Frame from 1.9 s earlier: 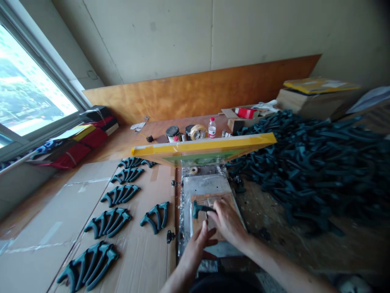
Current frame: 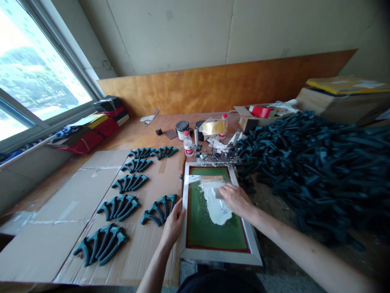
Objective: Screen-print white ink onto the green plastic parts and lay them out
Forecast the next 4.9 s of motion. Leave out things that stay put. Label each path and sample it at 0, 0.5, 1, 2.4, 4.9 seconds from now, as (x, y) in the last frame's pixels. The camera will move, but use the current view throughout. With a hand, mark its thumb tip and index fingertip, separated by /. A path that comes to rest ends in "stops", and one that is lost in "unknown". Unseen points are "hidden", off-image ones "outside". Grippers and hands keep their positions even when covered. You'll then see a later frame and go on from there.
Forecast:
screen printing frame with green mesh: (216, 210) (216, 210) (216, 208) (245, 148) (216, 208)
small squeegee: (219, 192) (226, 217) (223, 168) hidden (224, 186)
green plastic handle: hidden hidden hidden (145, 228) (151, 171)
left hand: (185, 209)/(182, 200) (185, 209)/(184, 202) (178, 194)/(181, 192) (156, 221)/(154, 231) (186, 206)/(182, 198)
right hand: (224, 196)/(221, 198) (229, 214)/(225, 217) (233, 164)/(230, 153) (264, 181)/(260, 181) (225, 189)/(226, 188)

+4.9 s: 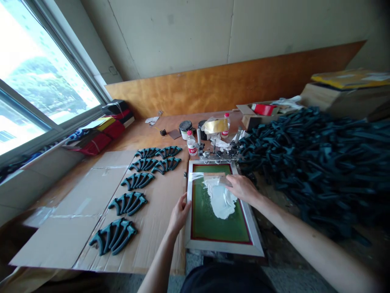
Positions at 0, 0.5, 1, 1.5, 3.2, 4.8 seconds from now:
screen printing frame with green mesh: (219, 205) (219, 205) (219, 205) (229, 163) (222, 202) (228, 163)
small squeegee: (226, 181) (227, 214) (226, 198) (216, 163) stops
left hand: (190, 201)/(187, 194) (189, 201)/(188, 195) (190, 200)/(188, 195) (170, 156)/(181, 159) (182, 187)/(185, 186) (169, 157)/(182, 160)
right hand: (228, 185)/(228, 184) (235, 213)/(231, 217) (226, 202)/(222, 201) (240, 180)/(243, 181) unknown

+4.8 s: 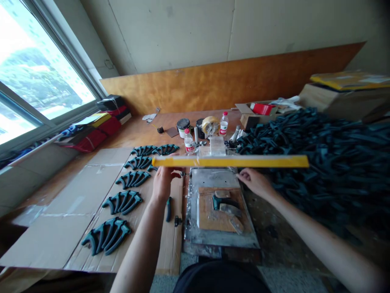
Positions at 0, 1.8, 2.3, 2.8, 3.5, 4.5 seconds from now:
screen printing frame with green mesh: (225, 162) (226, 150) (221, 193) (218, 202) (214, 204) (224, 148)
small squeegee: (217, 146) (217, 146) (217, 146) (217, 146) (220, 214) hidden
green plastic handle: hidden (219, 203) hidden hidden hidden (153, 213)
left hand: (164, 156)/(178, 158) (159, 153)/(176, 163) (166, 182)/(178, 186) (173, 192)/(180, 195) (184, 206)/(181, 197) (162, 152)/(176, 153)
right hand: (237, 176)/(240, 176) (214, 213)/(213, 199) unknown

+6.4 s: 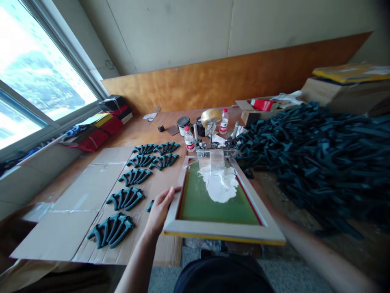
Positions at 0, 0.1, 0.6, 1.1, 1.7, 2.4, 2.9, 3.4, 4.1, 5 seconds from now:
screen printing frame with green mesh: (218, 195) (215, 199) (213, 199) (214, 199) (221, 137) (226, 136) (226, 136) (216, 200) (214, 198) (221, 137)
small squeegee: (217, 160) (217, 160) (223, 206) (217, 175) hidden hidden hidden (216, 165) (225, 200) hidden
green plastic handle: hidden hidden hidden hidden (222, 196) (146, 218) (147, 217) (148, 215) (148, 215) hidden
green plastic handle: hidden hidden hidden hidden hidden (260, 196) (221, 195) hidden hidden (223, 196)
left hand: (175, 188)/(180, 186) (182, 201)/(180, 193) (186, 206)/(183, 197) (184, 203)/(180, 194) (163, 147)/(174, 146) (151, 211)/(157, 221) (166, 161)/(174, 165) (177, 193)/(181, 190) (185, 204)/(183, 197) (162, 144)/(173, 143)
right hand: (239, 182)/(235, 180) (238, 173)/(236, 166) (230, 204)/(229, 208) (218, 184)/(212, 174) (229, 191)/(235, 192) (257, 197)/(258, 190) (232, 197)/(222, 194) unknown

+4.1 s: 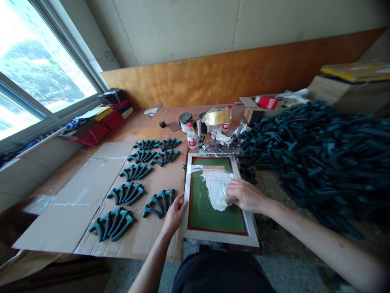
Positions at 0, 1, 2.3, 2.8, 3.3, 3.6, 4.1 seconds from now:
screen printing frame with green mesh: (216, 196) (229, 134) (235, 135) (235, 135) (235, 135) (235, 135) (222, 195)
small squeegee: (229, 199) hidden hidden hidden hidden hidden (221, 159)
green plastic handle: (171, 198) (171, 198) (171, 198) (173, 187) (172, 172) (173, 171) (176, 170)
green plastic handle: (165, 201) hidden (165, 200) (167, 187) (168, 171) stops
green plastic handle: (158, 203) hidden (158, 203) (160, 187) (163, 171) stops
green plastic handle: (151, 212) hidden (151, 210) (152, 192) (155, 174) (156, 174) (158, 174)
green plastic handle: hidden (225, 194) (143, 220) (144, 198) (149, 178) stops
green plastic handle: hidden hidden (252, 184) (244, 187) (233, 193) (221, 194) hidden
left hand: (187, 201)/(185, 194) (167, 140)/(178, 140) (172, 210)/(161, 205) (172, 196)/(165, 189) (174, 176)/(166, 169) (170, 142)/(180, 152) (183, 178)/(185, 176)
right hand: (233, 198)/(230, 203) (232, 191)/(238, 192) (257, 188)/(255, 186) unknown

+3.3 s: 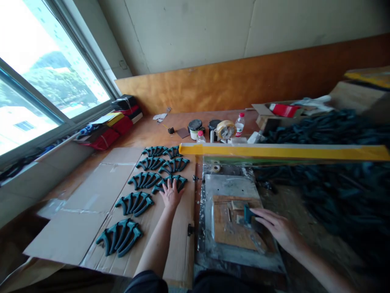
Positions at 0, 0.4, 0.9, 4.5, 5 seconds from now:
screen printing frame with green mesh: (268, 155) (262, 155) (246, 224) (264, 158) (236, 220)
green plastic handle: (252, 215) (237, 214) hidden (185, 223) (185, 223)
left hand: (183, 188)/(176, 180) (184, 157)/(194, 167) (197, 196)/(198, 192) (185, 155)/(194, 168) (199, 216)/(193, 204)
right hand: (259, 219)/(250, 211) (248, 217)/(235, 212) (271, 190)/(265, 186) (254, 220)/(241, 212) (254, 191)/(253, 176)

